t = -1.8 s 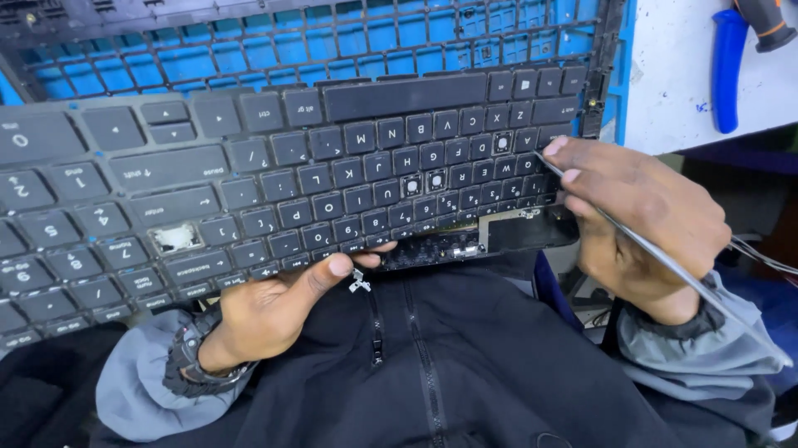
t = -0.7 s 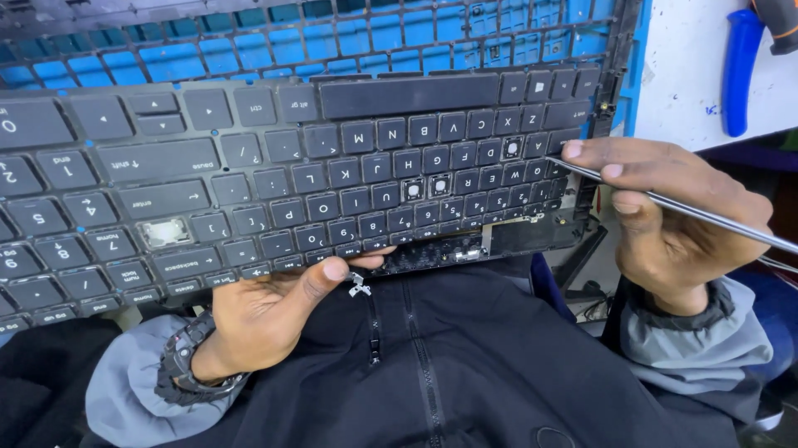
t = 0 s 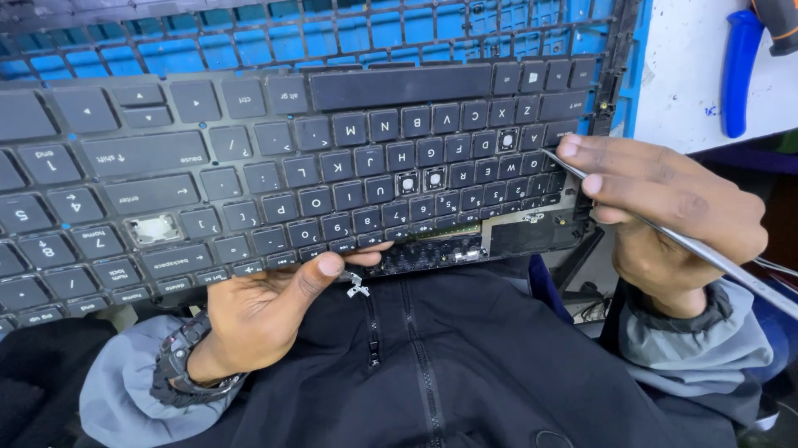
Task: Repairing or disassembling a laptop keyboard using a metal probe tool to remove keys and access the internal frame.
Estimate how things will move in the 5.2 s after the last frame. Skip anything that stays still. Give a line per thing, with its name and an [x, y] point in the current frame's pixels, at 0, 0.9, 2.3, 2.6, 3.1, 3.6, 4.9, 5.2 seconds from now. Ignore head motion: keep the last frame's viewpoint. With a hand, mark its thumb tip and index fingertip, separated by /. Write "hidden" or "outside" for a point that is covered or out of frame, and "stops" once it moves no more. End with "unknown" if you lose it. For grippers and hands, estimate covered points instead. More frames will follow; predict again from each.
metal tweezers: [687, 243] [684, 204] [688, 210] [690, 175] [679, 174] [677, 171] [685, 181] [687, 177]
left hand: [334, 268]/[346, 291] [340, 269]/[364, 263] [346, 269]/[369, 266] [339, 265]/[367, 267] [335, 269]/[317, 307] [337, 271]/[341, 300] [338, 267]/[320, 322] [337, 266]/[319, 307]
right hand: [603, 221]/[590, 190] [633, 206]/[620, 177] [613, 192]/[595, 165] [627, 179]/[614, 146] [621, 184]/[605, 157] [624, 184]/[605, 156] [637, 187]/[613, 166] [633, 187]/[614, 163]

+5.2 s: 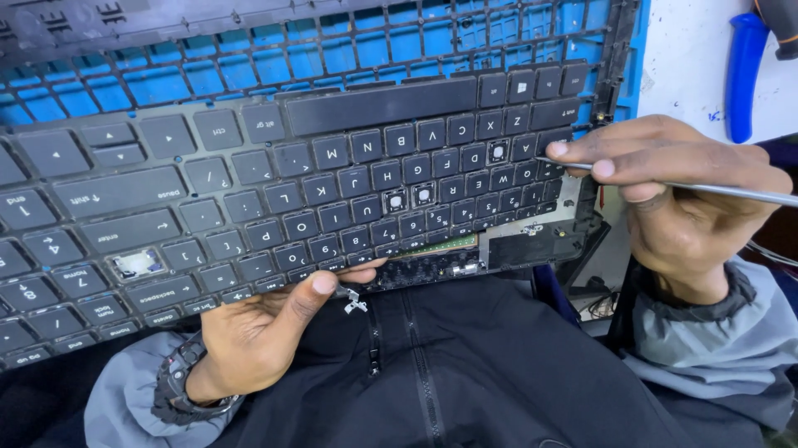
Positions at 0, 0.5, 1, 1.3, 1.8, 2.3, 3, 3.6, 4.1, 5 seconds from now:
metal tweezers: [685, 187] [677, 181] [682, 184] [681, 185] [680, 178] [728, 248] [707, 249] [642, 211] [637, 195] [632, 204]
left hand: [326, 287]/[312, 327] [328, 285]/[299, 342] [322, 287]/[317, 326] [323, 285]/[321, 325] [325, 284]/[291, 342] [324, 291]/[328, 331] [321, 285]/[310, 342] [322, 293]/[278, 351] [321, 291]/[343, 295] [316, 292]/[335, 302]
right hand: [628, 198]/[607, 173] [621, 197]/[611, 176] [626, 197]/[608, 167] [622, 199]/[607, 166] [636, 188]/[622, 168] [667, 276]/[698, 223] [640, 235]/[708, 239] [594, 200]/[593, 184] [601, 189]/[588, 178] [595, 196]/[585, 182]

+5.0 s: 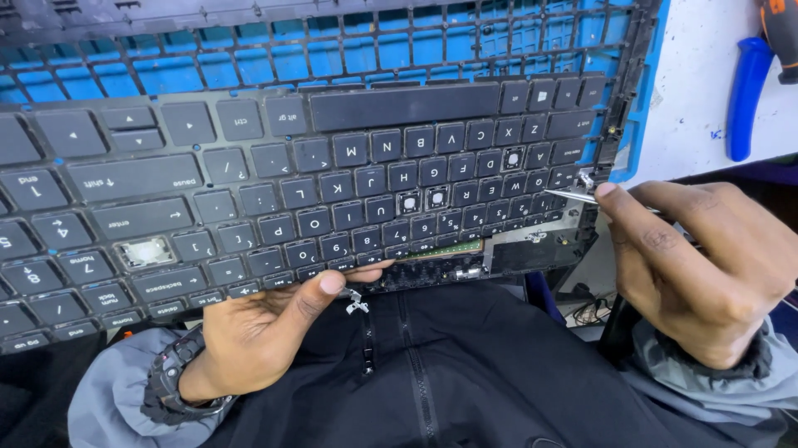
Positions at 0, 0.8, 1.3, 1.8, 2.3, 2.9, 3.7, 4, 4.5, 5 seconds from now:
metal tweezers: [648, 213] [660, 227] [664, 222] [664, 233] [680, 271] [671, 202] [663, 200] [661, 181] [674, 172] [668, 182]
left hand: [331, 287]/[346, 299] [327, 285]/[351, 278] [332, 279]/[353, 274] [334, 283]/[326, 311] [335, 287]/[285, 346] [335, 293]/[363, 278] [335, 294]/[361, 276] [336, 291]/[345, 298] [339, 286]/[341, 327] [338, 286]/[317, 344]
right hand: [611, 204]/[603, 189] [647, 244]/[625, 202] [641, 231]/[611, 194] [595, 201]/[596, 205] [698, 258]/[663, 255] [652, 189]/[620, 174] [594, 192]/[595, 185] [608, 187]/[592, 169] [633, 164]/[588, 160] [586, 184]/[580, 171]

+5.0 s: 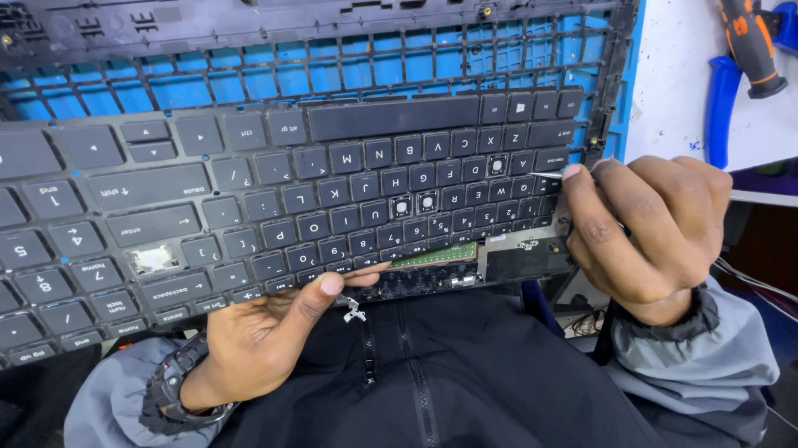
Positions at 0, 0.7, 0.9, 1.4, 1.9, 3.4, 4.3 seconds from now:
black laptop keyboard: [286, 218] [291, 220] [293, 230] [297, 231] [298, 239] [295, 228] [293, 240]
metal tweezers: [645, 189] [673, 223] [670, 260] [745, 266] [686, 240] [676, 258] [677, 210]
left hand: [334, 289]/[313, 347] [332, 292]/[298, 342] [334, 299]/[316, 336] [337, 303]/[304, 352] [334, 310]/[347, 334] [335, 302]/[307, 345] [329, 308]/[332, 339]
right hand: [569, 192]/[563, 180] [648, 204]/[629, 205] [672, 257]/[678, 255] [699, 272]/[680, 212] [590, 238]/[616, 213] [542, 216]/[559, 202] [602, 218]/[647, 189]

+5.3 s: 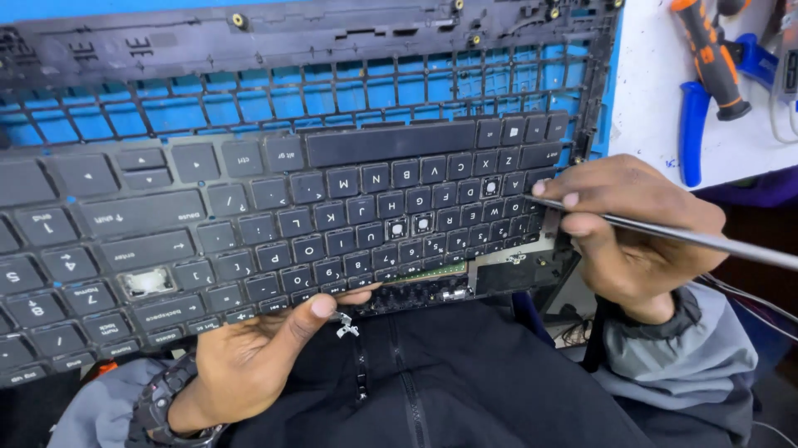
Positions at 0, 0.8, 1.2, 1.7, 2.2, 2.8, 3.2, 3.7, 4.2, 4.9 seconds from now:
black laptop keyboard: [279, 240] [278, 244] [276, 237] [273, 235] [280, 236] [284, 231] [255, 229] [188, 412] outside [216, 302]
metal tweezers: [668, 233] [651, 253] [643, 311] [630, 298] [622, 296] [626, 312] [676, 328] outside outside [655, 317]
left hand: [322, 306]/[297, 363] [318, 314]/[321, 344] [320, 307]/[333, 314] [317, 303]/[270, 365] [320, 305]/[336, 329] [322, 301]/[350, 302] [320, 303]/[333, 314] outside outside [122, 410]/[140, 320]
right hand: [563, 221]/[596, 206] [550, 233]/[567, 209] [565, 309]/[554, 267] [530, 293]/[527, 255] [524, 288]/[526, 255] [518, 283]/[519, 252] [583, 309]/[571, 248] outside outside [563, 283]/[539, 275]

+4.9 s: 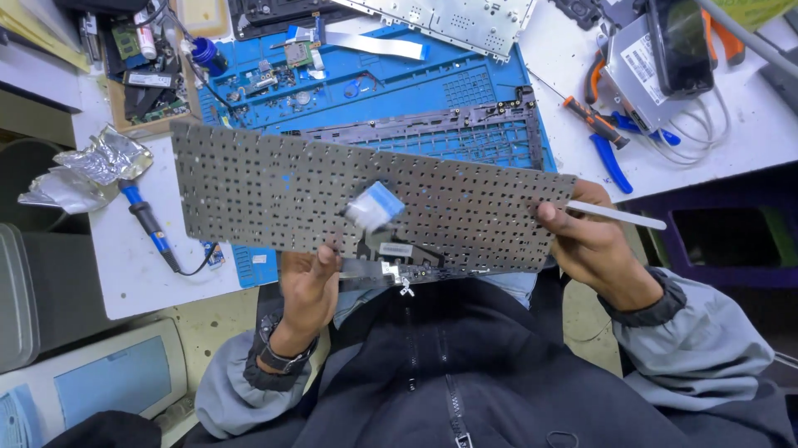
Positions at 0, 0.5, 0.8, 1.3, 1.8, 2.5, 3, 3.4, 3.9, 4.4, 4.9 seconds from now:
black laptop keyboard: [372, 203] [354, 200] [340, 197] [358, 199] [375, 211] [372, 236] [371, 233] [381, 239] [373, 240] [347, 231] [359, 210]
metal tweezers: [598, 210] [595, 226] [498, 259] [501, 232] [462, 305] [380, 320] [368, 288] [325, 288] [328, 406] [448, 317] [462, 280]
left hand: [327, 246]/[335, 215] [315, 226]/[322, 211] [314, 231]/[327, 261] [346, 237]/[339, 259] [363, 263]/[356, 258] [380, 281]/[385, 250] [383, 285]/[394, 280] [393, 283]/[393, 294] [377, 282]/[391, 268] [371, 282]/[334, 312] [381, 266]/[338, 293]
right hand: [545, 202]/[533, 203] [565, 220]/[547, 182] [474, 282]/[460, 248] [476, 238]/[465, 219] [439, 296]/[424, 286] [352, 325]/[343, 293] [331, 301]/[329, 287] [313, 319]/[274, 293] [307, 413]/[294, 389] [445, 354]/[413, 297] [448, 284]/[429, 260]

